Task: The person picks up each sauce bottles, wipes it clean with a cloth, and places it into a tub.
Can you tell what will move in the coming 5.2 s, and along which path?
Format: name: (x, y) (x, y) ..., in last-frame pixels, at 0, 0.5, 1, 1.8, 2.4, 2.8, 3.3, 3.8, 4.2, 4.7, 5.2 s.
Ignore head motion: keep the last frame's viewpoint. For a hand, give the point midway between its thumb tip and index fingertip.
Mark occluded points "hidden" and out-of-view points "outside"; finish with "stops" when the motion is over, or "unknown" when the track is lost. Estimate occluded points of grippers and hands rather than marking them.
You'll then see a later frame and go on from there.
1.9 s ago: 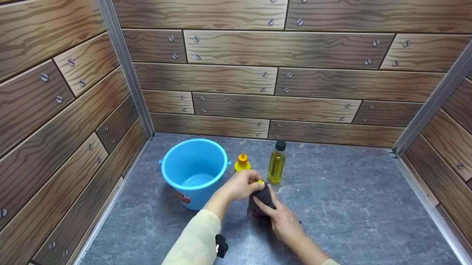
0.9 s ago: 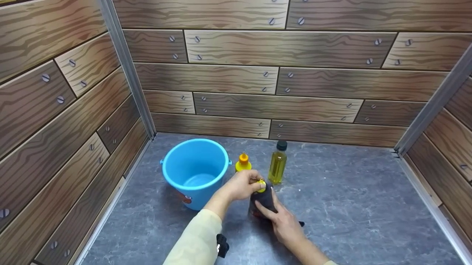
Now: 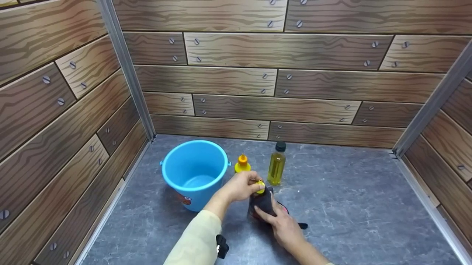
black and pink cloth: (267, 205) (271, 209) (272, 211) (277, 214) (283, 213) (285, 209) (282, 205) (279, 203) (275, 205) (269, 202) (265, 200)
right hand: (267, 216) (267, 219) (267, 221) (271, 226) (276, 223) (284, 216) (285, 210) (284, 210) (278, 212) (272, 209) (269, 208)

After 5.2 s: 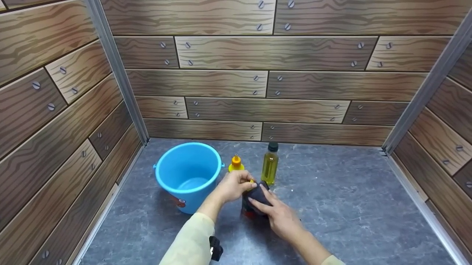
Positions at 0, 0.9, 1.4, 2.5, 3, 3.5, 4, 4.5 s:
black and pink cloth: (259, 200) (257, 200) (257, 200) (257, 203) (258, 204) (264, 207) (267, 211) (272, 213)
right hand: (263, 208) (260, 207) (261, 209) (261, 212) (261, 214) (263, 217) (263, 220) (266, 222)

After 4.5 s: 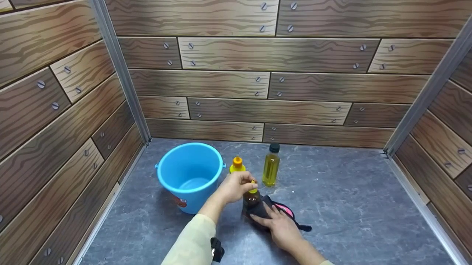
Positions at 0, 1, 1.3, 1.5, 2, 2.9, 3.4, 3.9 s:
dark sauce bottle with yellow cap: (251, 202) (253, 207) (258, 204) (257, 196) (238, 168) (192, 152) (193, 164) (195, 172)
black and pink cloth: (273, 214) (297, 215) stops
left hand: (263, 187) (265, 187) (267, 181) (265, 173) (240, 143) (193, 130) (198, 145) (203, 153)
right hand: (267, 223) (291, 219) stops

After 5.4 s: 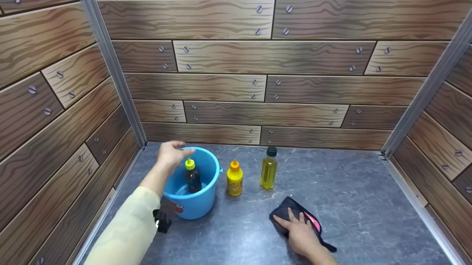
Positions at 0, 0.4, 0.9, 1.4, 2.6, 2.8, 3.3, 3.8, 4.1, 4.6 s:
yellow bottle with orange cap: (235, 180) (235, 180) (235, 180) hidden (243, 182) (245, 186) (247, 200) (245, 210) stops
black and pink cloth: (294, 218) (294, 218) (294, 218) (294, 218) (294, 218) (294, 218) (294, 218) (295, 219) (294, 218) (274, 214)
left hand: (198, 149) (219, 135) (251, 147) (252, 161) (251, 170) (253, 172) (256, 186) (255, 194) (258, 193) (260, 194)
right hand: (289, 227) (290, 227) (290, 228) (289, 228) (289, 228) (289, 228) (290, 228) (289, 228) (289, 223) (276, 221)

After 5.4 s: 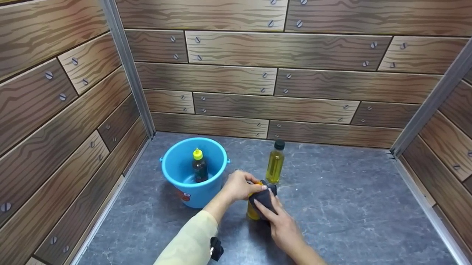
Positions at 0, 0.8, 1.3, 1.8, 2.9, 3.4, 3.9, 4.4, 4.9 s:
black and pink cloth: (265, 201) (264, 201) (264, 202) (265, 204) (276, 219) (279, 220) (290, 217) (289, 208) (283, 198)
right hand: (267, 210) (264, 209) (264, 211) (264, 214) (265, 229) (268, 229) (284, 224) (290, 213) (287, 207)

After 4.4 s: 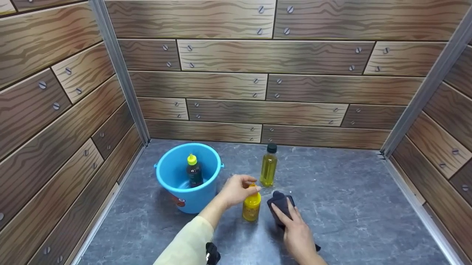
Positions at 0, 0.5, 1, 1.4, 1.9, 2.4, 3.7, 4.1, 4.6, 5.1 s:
black and pink cloth: (282, 210) (277, 201) (264, 201) (257, 200) (256, 200) (256, 200) (269, 217) (275, 219) (290, 219) (293, 219)
right hand: (284, 215) (280, 209) (268, 212) (259, 211) (258, 210) (258, 213) (260, 229) (266, 229) (282, 225) (286, 226)

